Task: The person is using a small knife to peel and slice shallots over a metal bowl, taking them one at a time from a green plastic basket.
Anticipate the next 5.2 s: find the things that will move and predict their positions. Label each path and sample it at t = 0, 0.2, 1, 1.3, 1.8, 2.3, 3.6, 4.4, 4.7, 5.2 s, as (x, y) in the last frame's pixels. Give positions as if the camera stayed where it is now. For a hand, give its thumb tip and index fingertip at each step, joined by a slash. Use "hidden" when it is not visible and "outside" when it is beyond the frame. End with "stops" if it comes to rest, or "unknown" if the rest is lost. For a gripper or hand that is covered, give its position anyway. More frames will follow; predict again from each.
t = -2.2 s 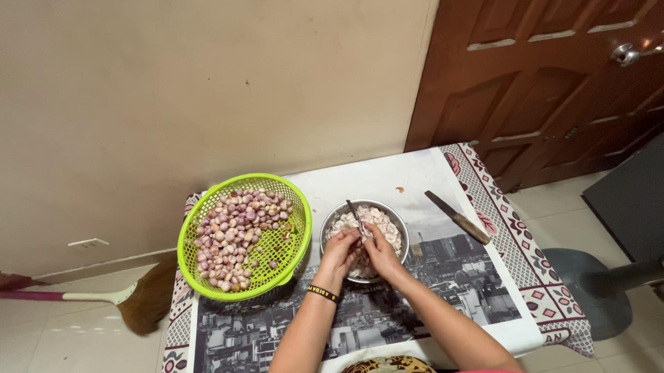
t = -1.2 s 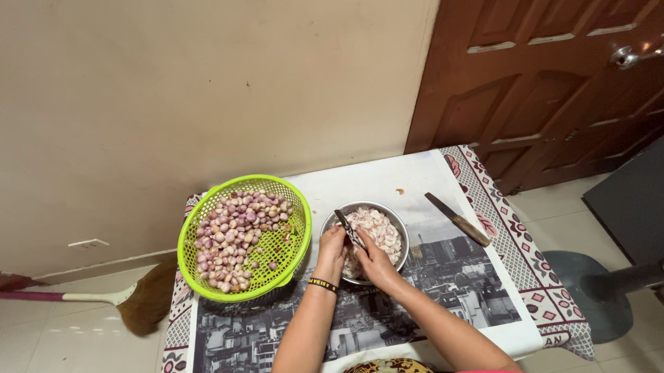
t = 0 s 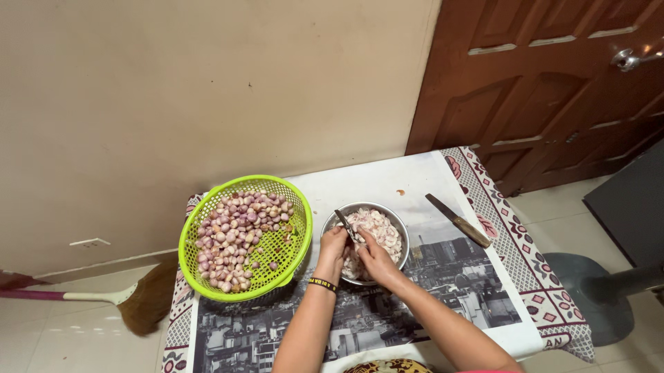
small knife with dark blade: (353, 235) (352, 233) (353, 235) (366, 237) (375, 240) (374, 244) (360, 227) (361, 228) (355, 233) (361, 229)
small purple shallot: (350, 238) (349, 237) (350, 238) (363, 236) hidden hidden hidden hidden hidden hidden
small purple shallot: hidden hidden hidden hidden hidden (281, 231) (357, 233) (357, 232) (349, 237) (357, 232)
left hand: (348, 227)/(352, 226) (348, 226)/(351, 227) (349, 228)/(354, 230) (360, 233)/(365, 235) (278, 238)/(282, 236) (287, 232)/(287, 229) (353, 234)/(355, 230) stops
right hand: (358, 246)/(359, 229) (358, 245)/(359, 228) (358, 246)/(359, 231) (369, 240)/(367, 232) (379, 238)/(373, 229) (377, 240)/(369, 228) (362, 239)/(363, 223) (362, 238)/(364, 223) (358, 245)/(359, 223) (363, 241)/(363, 228)

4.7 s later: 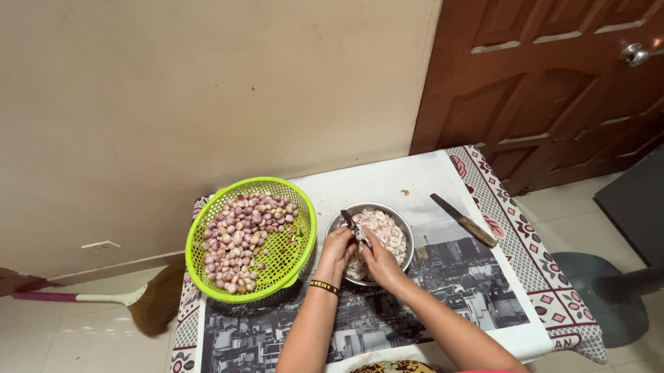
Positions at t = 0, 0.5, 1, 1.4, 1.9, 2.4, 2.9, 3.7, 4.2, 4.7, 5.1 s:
small knife with dark blade: (359, 234) (365, 230) (364, 228) (361, 230) (360, 230) (360, 229) (361, 229) (356, 235) (373, 250) (379, 246) (374, 254)
left hand: (353, 230)/(356, 226) (354, 232)/(356, 230) (356, 232)/(357, 231) (354, 231)/(355, 229) (355, 232)/(357, 230) (355, 231)/(355, 230) (355, 232)/(355, 230) (352, 230)/(353, 228) (352, 240)/(354, 236) (258, 256)/(260, 258) (317, 229)/(318, 226)
right hand: (362, 246)/(364, 223) (367, 242)/(368, 229) (365, 238)/(367, 225) (365, 241)/(368, 227) (364, 241)/(367, 228) (364, 238)/(369, 227) (362, 236)/(367, 228) (360, 243)/(361, 227) (373, 241)/(369, 231) (382, 242)/(378, 232) (371, 245)/(367, 230)

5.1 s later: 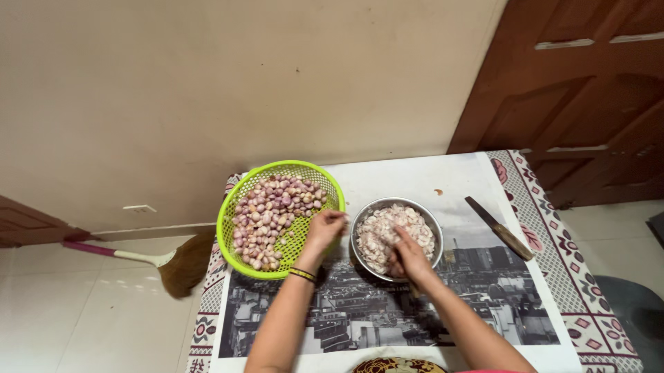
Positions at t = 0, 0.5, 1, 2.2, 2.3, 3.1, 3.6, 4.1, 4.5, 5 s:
small knife with dark blade: (399, 252) (386, 228) (387, 230) (394, 224) (388, 228) (390, 224) (386, 229) (400, 245) (404, 242) (398, 249)
small purple shallot: (343, 219) (379, 225) (383, 228) (389, 229) (382, 229) (386, 227) (383, 232) hidden hidden hidden
left hand: (344, 219)/(345, 216) (380, 225)/(381, 225) (384, 225)/(385, 228) (386, 228)/(389, 228) (385, 226)/(387, 226) (385, 229)/(388, 229) (383, 227)/(386, 227) (385, 230)/(381, 233) (295, 227)/(295, 221) (328, 208)/(329, 207)

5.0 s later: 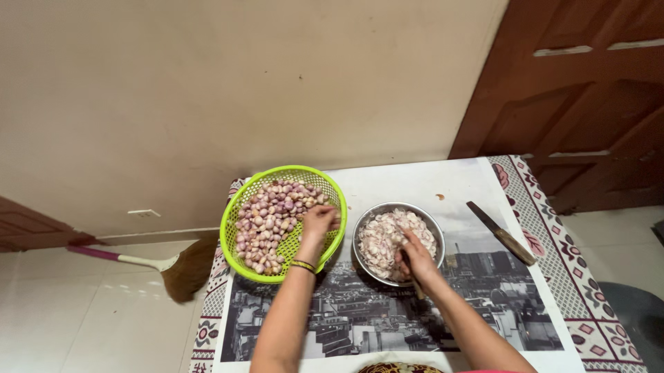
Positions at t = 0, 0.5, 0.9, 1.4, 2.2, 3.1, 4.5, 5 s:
small knife with dark blade: (404, 253) (390, 228) (398, 226) (395, 228) (397, 224) (396, 229) (390, 231) (400, 224)
small purple shallot: (334, 214) (382, 227) (392, 228) (389, 229) (392, 229) (392, 231) hidden hidden
small purple shallot: hidden hidden hidden hidden hidden hidden (381, 223) (395, 230)
left hand: (334, 211)/(335, 210) (385, 222)/(386, 220) (390, 230)/(392, 227) (390, 227)/(391, 226) (391, 229)/(392, 228) (391, 228)/(393, 227) (382, 222)/(384, 217) (391, 230)/(393, 227)

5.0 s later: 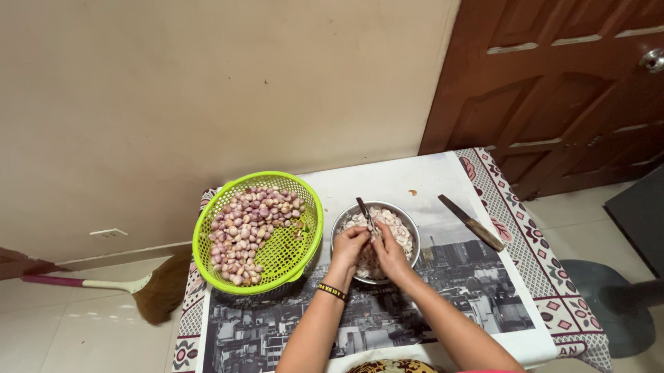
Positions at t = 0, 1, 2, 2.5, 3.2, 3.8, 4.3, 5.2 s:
small knife with dark blade: (371, 226) (369, 228) (371, 224) (366, 226) (382, 245) (385, 250) (360, 232) (363, 231)
small purple shallot: hidden hidden hidden hidden hidden (274, 239) (351, 230) (355, 231)
left hand: (365, 232)/(366, 229) (364, 227)/(366, 227) (365, 226)/(367, 226) (363, 227)/(365, 226) (324, 234)/(327, 222) (278, 241)/(276, 242) (353, 229)/(360, 225) (357, 229)/(360, 225)
right hand: (375, 237)/(375, 219) (376, 245)/(376, 229) (374, 237)/(377, 224) (372, 241)/(374, 227) (381, 239)/(377, 231) (385, 241)/(379, 229) (369, 249)/(368, 226) (370, 248)/(369, 225)

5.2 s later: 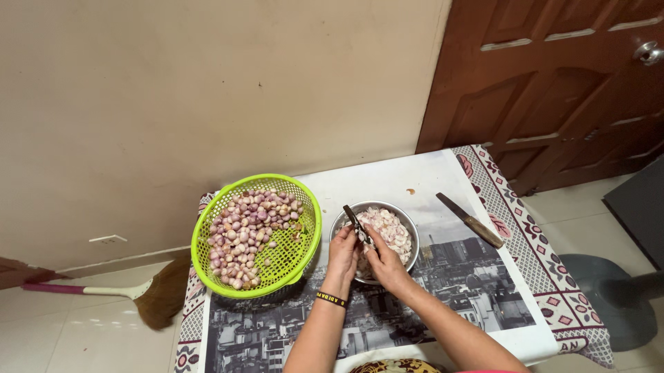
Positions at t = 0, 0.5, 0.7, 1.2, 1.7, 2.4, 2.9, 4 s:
small knife with dark blade: (361, 231) (360, 234) (359, 233) (361, 235) (362, 233) (361, 233) (369, 226) (376, 237)
small purple shallot: (354, 231) (353, 235) (354, 236) (355, 237) (357, 235) (355, 234) (365, 231) (372, 233)
left hand: (355, 230)/(358, 225) (355, 232)/(359, 228) (355, 231)/(360, 230) (355, 229)/(360, 228) (358, 229)/(362, 228) (358, 228)/(363, 226) (362, 232)/(366, 232) (370, 232)/(371, 229)
right hand: (368, 248)/(367, 226) (367, 247)/(367, 225) (367, 249)/(368, 228) (367, 248)/(368, 226) (372, 250)/(373, 233) (367, 245)/(368, 221) (376, 242)/(376, 226) (381, 235)/(375, 233)

